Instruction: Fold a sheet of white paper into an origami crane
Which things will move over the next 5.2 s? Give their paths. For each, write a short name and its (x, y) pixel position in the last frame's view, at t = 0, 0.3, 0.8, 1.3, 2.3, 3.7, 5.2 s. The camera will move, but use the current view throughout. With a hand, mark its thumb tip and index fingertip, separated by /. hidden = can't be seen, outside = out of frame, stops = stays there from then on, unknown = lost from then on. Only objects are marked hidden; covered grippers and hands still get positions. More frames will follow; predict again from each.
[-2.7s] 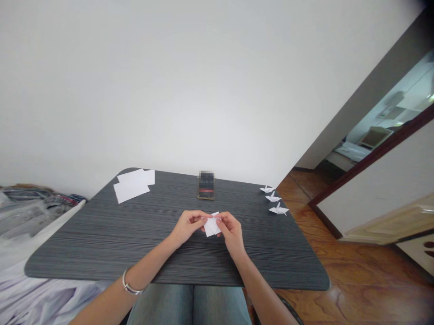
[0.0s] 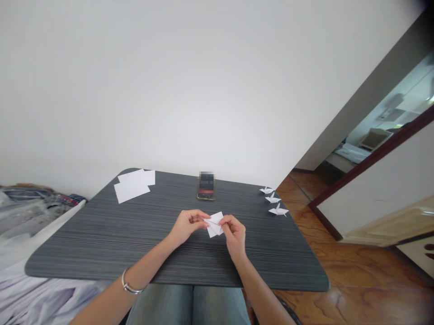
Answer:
left hand: (210, 226)/(210, 219) (209, 222)/(208, 220) (210, 219)/(209, 225) (209, 219)/(207, 225) (209, 220)/(205, 227) (209, 218)/(207, 223) (211, 222)/(209, 226)
right hand: (222, 222)/(219, 226) (221, 225)/(217, 229) (221, 226)/(215, 230) (221, 218)/(218, 219) (213, 223)/(212, 227) (216, 220)/(213, 224) (214, 222)/(212, 227)

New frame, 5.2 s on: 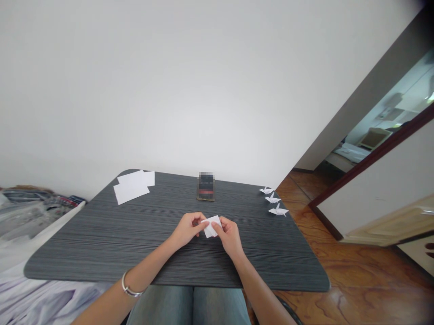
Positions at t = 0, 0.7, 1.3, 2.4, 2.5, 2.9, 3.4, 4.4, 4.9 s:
folded white origami paper: (212, 227) (212, 227) (212, 223) (205, 228) (205, 227) (209, 223) (210, 219) (214, 215) (214, 215)
left hand: (210, 223)/(208, 227) (208, 223)/(208, 228) (202, 215)/(207, 218) (209, 223)/(206, 228) (208, 222)/(205, 228) (205, 218)/(211, 216) (205, 217)/(205, 219) (207, 223)/(206, 224) (208, 221)/(205, 225)

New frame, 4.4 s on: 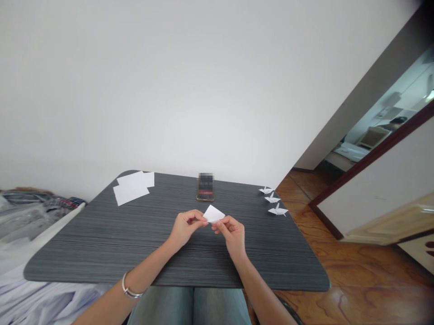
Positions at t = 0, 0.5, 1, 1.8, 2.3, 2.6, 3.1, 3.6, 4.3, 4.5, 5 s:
left hand: (207, 224)/(206, 225) (208, 222)/(205, 225) (206, 216)/(205, 215) (206, 222)/(208, 220) (206, 221)/(204, 216) (209, 224)/(202, 220) (209, 225)/(204, 219) (211, 227)/(205, 219) (212, 228)/(206, 219) (213, 229)/(208, 218) (210, 225)/(209, 227)
right hand: (216, 222)/(217, 226) (218, 219)/(219, 226) (219, 218)/(220, 225) (220, 217)/(220, 224) (218, 218)/(219, 226) (215, 220)/(217, 227) (216, 219)/(220, 225) (214, 221)/(218, 227) (214, 221)/(219, 225) (215, 220)/(221, 222) (217, 219)/(217, 217)

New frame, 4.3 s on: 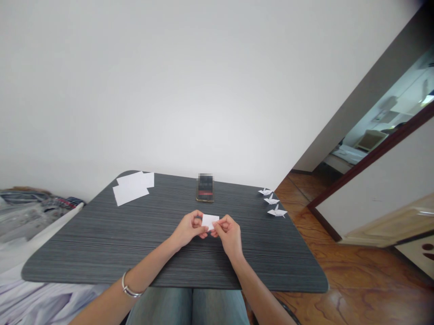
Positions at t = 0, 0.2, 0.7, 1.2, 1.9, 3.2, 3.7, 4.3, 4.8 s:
folded white origami paper: (210, 222) (210, 222) (207, 219) (208, 221) (208, 222) (214, 215) stops
left hand: (211, 228)/(205, 220) (212, 229)/(207, 219) (210, 226)/(208, 228) (210, 228)/(210, 231) (212, 231)/(211, 232) (211, 227)/(208, 232) (206, 220)/(210, 228) stops

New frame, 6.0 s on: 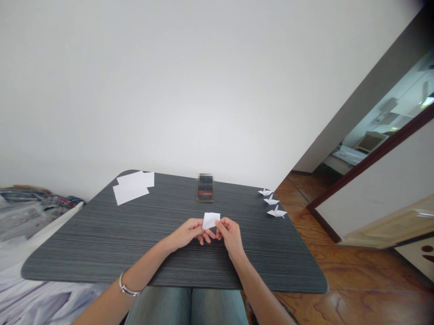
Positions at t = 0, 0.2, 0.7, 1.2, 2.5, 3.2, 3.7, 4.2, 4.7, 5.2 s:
folded white origami paper: (212, 219) (211, 219) (210, 220) (211, 227) stops
left hand: (210, 230)/(215, 232) (210, 226)/(213, 226) (205, 218)/(205, 226) (208, 223)/(207, 220) (207, 222)/(209, 220) (209, 222)/(209, 226) (209, 223)/(209, 226) (209, 223)/(208, 224) (209, 222)/(206, 226) (207, 221)/(204, 224)
right hand: (216, 220)/(217, 229) (215, 220)/(216, 229) (216, 220)/(211, 223) (214, 223)/(214, 224) (218, 225)/(218, 227) (218, 226)/(216, 229) (218, 221)/(214, 223) (213, 223)/(212, 227) (214, 222)/(211, 227) (214, 223)/(211, 222)

